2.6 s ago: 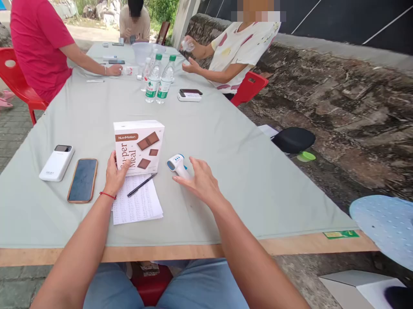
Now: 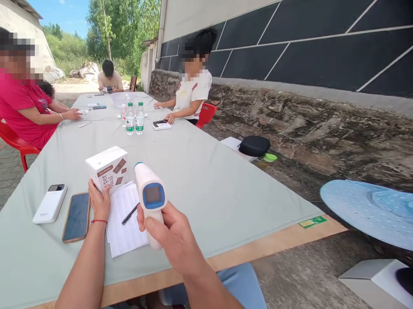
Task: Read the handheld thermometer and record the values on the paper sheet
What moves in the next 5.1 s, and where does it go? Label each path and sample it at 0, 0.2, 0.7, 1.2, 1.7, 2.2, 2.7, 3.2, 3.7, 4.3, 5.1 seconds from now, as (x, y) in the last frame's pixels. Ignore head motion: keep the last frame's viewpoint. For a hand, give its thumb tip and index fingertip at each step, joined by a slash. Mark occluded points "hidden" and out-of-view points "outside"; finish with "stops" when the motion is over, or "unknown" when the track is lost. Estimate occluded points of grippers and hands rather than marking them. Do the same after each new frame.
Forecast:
white and brown Super Meal box: (107, 172) (110, 171) (116, 170) stops
white and blue infrared thermometer: (150, 197) (156, 184) (164, 183) (169, 187) stops
black pen: (131, 214) (131, 214) (131, 214) (138, 197) (148, 179) (147, 189) (144, 191) (142, 191) stops
right hand: (145, 213)/(138, 207) (156, 195)/(157, 179) (160, 193)/(156, 188) (160, 198)/(155, 199) (159, 195)/(161, 195) (150, 200)/(151, 201) stops

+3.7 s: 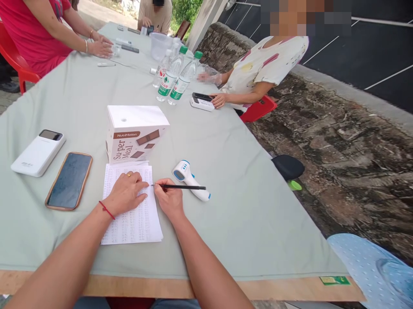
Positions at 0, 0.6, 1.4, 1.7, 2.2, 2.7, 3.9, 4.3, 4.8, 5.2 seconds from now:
white and brown Super Meal box: (136, 134) (136, 134) (136, 134) (136, 134) (136, 134) hidden (155, 157) stops
white and blue infrared thermometer: (190, 179) (190, 179) (190, 179) (190, 179) (190, 179) (190, 170) (184, 177) stops
black pen: (179, 186) (178, 186) (180, 187) (179, 186) (156, 201) (147, 203) stops
left hand: (145, 193)/(147, 189) (145, 193)/(147, 188) (144, 193)/(147, 188) (144, 193)/(147, 187) (116, 163)/(106, 155) unknown
right hand: (156, 187)/(156, 188) (157, 187)/(157, 188) (158, 186)/(158, 187) (158, 186)/(158, 187) (164, 185)/(156, 182) (171, 180)/(175, 166) (163, 180)/(157, 185) (164, 181)/(160, 189) stops

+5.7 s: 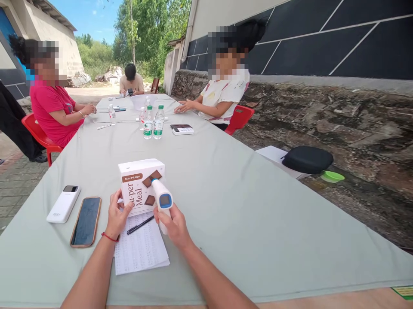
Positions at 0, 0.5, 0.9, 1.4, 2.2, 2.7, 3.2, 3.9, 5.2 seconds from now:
white and brown Super Meal box: (141, 187) (114, 177) (126, 175) stops
white and blue infrared thermometer: (163, 203) (173, 195) (178, 198) (178, 201) (178, 201) (178, 201) (179, 201) (162, 237) (186, 212)
black pen: (140, 225) (140, 225) (140, 225) (140, 225) (173, 213) (162, 215) (180, 220) hidden (175, 216)
left hand: (131, 202)/(123, 188) (117, 193)/(104, 184) (117, 193)/(111, 185) (116, 194)/(112, 192) (153, 226)/(153, 215) (156, 229)/(155, 217) (155, 228)/(154, 217) (146, 216)/(146, 208) (153, 227)/(150, 213)
right hand: (158, 211)/(156, 208) (176, 204)/(179, 191) (182, 207)/(184, 194) (169, 211)/(163, 203) (163, 209)/(164, 209) (159, 215)/(160, 216) (183, 209)/(189, 203) (158, 269)/(174, 258) (161, 212)/(160, 212)

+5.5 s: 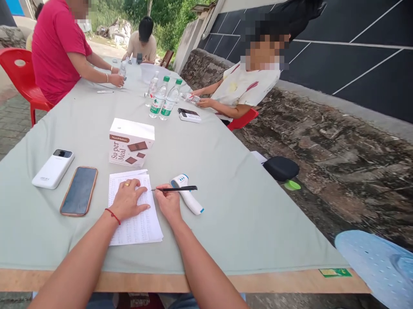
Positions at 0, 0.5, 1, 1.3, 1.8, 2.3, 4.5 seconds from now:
black pen: (175, 189) (167, 190) (165, 191) (167, 191) (165, 191) (166, 191) (146, 220)
left hand: (148, 206)/(146, 192) (149, 207)/(148, 193) (149, 207)/(148, 193) (149, 207)/(148, 193) (149, 208)/(148, 193) (149, 207)/(149, 193) (118, 168)/(113, 167)

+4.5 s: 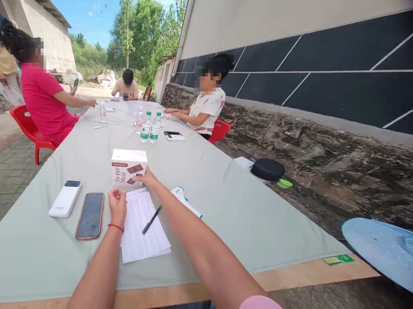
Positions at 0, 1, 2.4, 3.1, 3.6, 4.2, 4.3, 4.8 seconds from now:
white and brown Super Meal box: hidden (140, 181) (146, 184) (144, 182) (144, 182) (126, 172) (126, 171) (136, 173)
white and blue infrared thermometer: (185, 202) (180, 200) (159, 209) (175, 207) (186, 207) (191, 199) (196, 203) (196, 203)
black pen: (152, 220) (152, 220) (152, 220) (152, 220) (152, 220) (152, 220) (152, 220) (162, 201)
left hand: (123, 190)/(118, 190) (133, 194)/(132, 189) (137, 196)/(131, 192) (137, 195)/(130, 190) (136, 195)/(129, 189) (125, 188)/(112, 179) (125, 189)/(111, 178) (121, 192)/(112, 196)

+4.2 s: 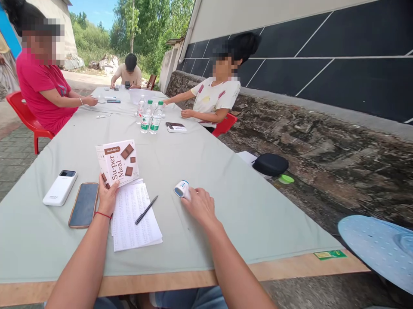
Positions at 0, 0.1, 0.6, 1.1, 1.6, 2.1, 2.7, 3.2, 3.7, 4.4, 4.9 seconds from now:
white and brown Super Meal box: (118, 163) (119, 162) (129, 165) stops
black pen: (146, 209) (146, 209) (150, 193) (167, 186) (162, 190) (162, 193) (164, 195) (166, 196) (167, 197) (168, 197) (164, 210)
left hand: (119, 180)/(106, 170) (119, 180)/(105, 170) (115, 183)/(106, 187) (147, 210)/(148, 205) (148, 212)/(147, 206) (148, 213)/(147, 206) (148, 213)/(147, 206) (148, 213)/(147, 206) (148, 213)/(149, 205) (148, 212)/(148, 205) (126, 189)/(121, 187)
right hand: (183, 198)/(185, 193) (172, 197)/(168, 190) (160, 200)/(157, 203) (158, 198)/(159, 197) (154, 201)/(156, 204) (153, 202)/(155, 205) (154, 202)/(156, 204) (155, 203)/(157, 205) (155, 202)/(157, 204) (156, 202)/(157, 204) (162, 198)/(155, 191)

